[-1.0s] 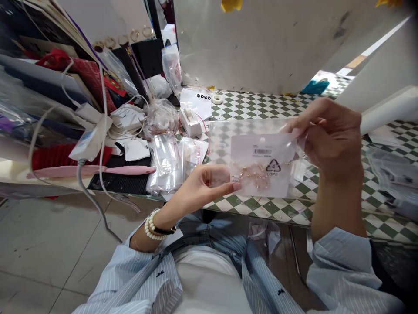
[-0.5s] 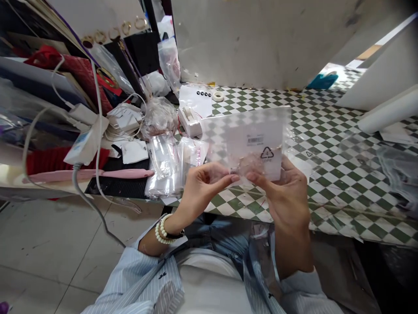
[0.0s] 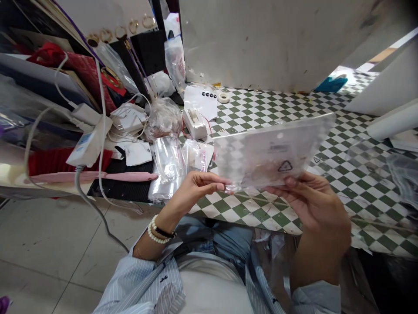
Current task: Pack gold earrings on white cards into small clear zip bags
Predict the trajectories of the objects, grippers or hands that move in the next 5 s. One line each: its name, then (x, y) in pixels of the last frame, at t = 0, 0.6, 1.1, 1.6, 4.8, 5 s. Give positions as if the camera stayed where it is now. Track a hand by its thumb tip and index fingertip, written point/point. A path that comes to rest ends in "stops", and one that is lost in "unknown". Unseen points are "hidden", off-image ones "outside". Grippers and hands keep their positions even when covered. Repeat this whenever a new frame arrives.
clear bag with white jewelry card: (271, 155) (234, 146) (234, 146) (222, 149) hidden hidden
left hand: (227, 183)/(229, 182) (218, 184)/(224, 166) unknown
right hand: (288, 177)/(290, 177) (211, 209)/(211, 195) (249, 170)/(244, 162) (217, 144)/(212, 142) (252, 224)/(247, 217) (277, 228)/(273, 228)

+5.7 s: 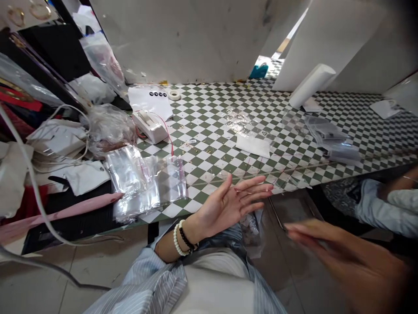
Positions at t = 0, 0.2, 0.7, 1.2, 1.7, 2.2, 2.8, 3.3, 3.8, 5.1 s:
left hand: (231, 171)/(269, 178) (228, 173)/(256, 187) (239, 189)/(243, 182) (239, 185)/(240, 189) (250, 191)/(248, 178) (262, 199)/(264, 195) (264, 162)/(264, 164) (259, 166)/(259, 167) (275, 159)/(286, 160) (259, 188)/(263, 188)
right hand: (294, 231)/(286, 220) (239, 194)/(230, 183) (256, 170)/(250, 166) (250, 172)/(256, 176) (286, 161)/(280, 162) (288, 160)/(286, 160) (286, 156)/(286, 159) (277, 161)/(282, 157) (302, 166)/(299, 165) (295, 177)/(292, 178)

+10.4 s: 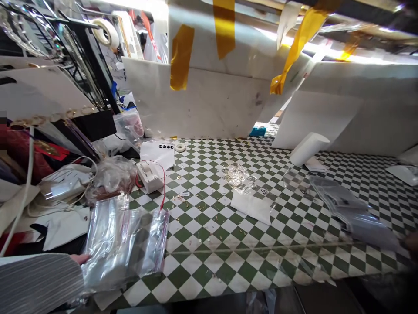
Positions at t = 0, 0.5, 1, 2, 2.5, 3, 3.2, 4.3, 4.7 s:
empty clear bag with recycling symbol: (246, 181) (246, 181) (239, 176) (217, 189) (227, 193) (224, 203) (228, 207) (215, 190) (221, 190)

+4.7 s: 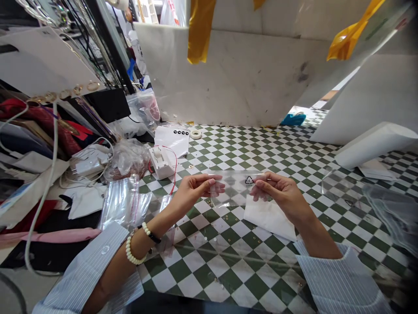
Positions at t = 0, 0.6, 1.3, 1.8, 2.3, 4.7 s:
empty clear bag with recycling symbol: (235, 187) (237, 181) (238, 190) (235, 184) (239, 189) (269, 160)
left hand: (216, 179)/(222, 177) (218, 180)/(224, 175) (221, 186)/(216, 182) (220, 185)/(221, 185) (211, 180)/(221, 186) (161, 33)/(168, 49)
right hand: (255, 180)/(254, 184) (266, 176)/(263, 179) (263, 182)/(262, 188) (251, 185)/(249, 181) (262, 180)/(259, 184) outside

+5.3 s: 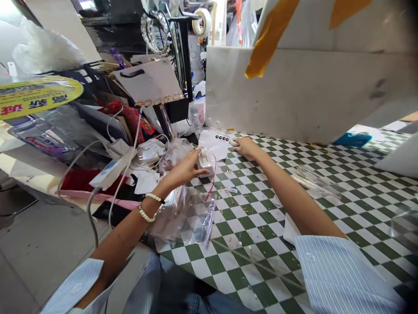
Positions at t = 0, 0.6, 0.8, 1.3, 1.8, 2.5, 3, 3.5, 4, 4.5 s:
small white tape roll: (234, 141) (249, 145) (248, 152) stops
tiny clear plastic packet: (231, 190) (231, 190) (231, 190) (231, 190) (232, 192) (254, 214) (250, 206) (238, 183) (234, 182) (238, 184)
left hand: (207, 170)/(204, 148) (210, 177)/(212, 147) (211, 178)/(213, 149) (212, 177)/(214, 151) (224, 197)/(223, 198) (257, 204)/(252, 205) (254, 204)/(255, 199) (244, 181)/(239, 184) (244, 180)/(238, 185) (246, 185)/(242, 191)
right hand: (234, 148)/(234, 143) (247, 147)/(248, 147) (245, 156)/(246, 154) (231, 172)/(232, 172) (251, 220)/(258, 221) (246, 221)/(248, 199) (278, 206)/(275, 208) (293, 203)/(290, 204) (302, 201)/(303, 203) (310, 201)/(313, 204)

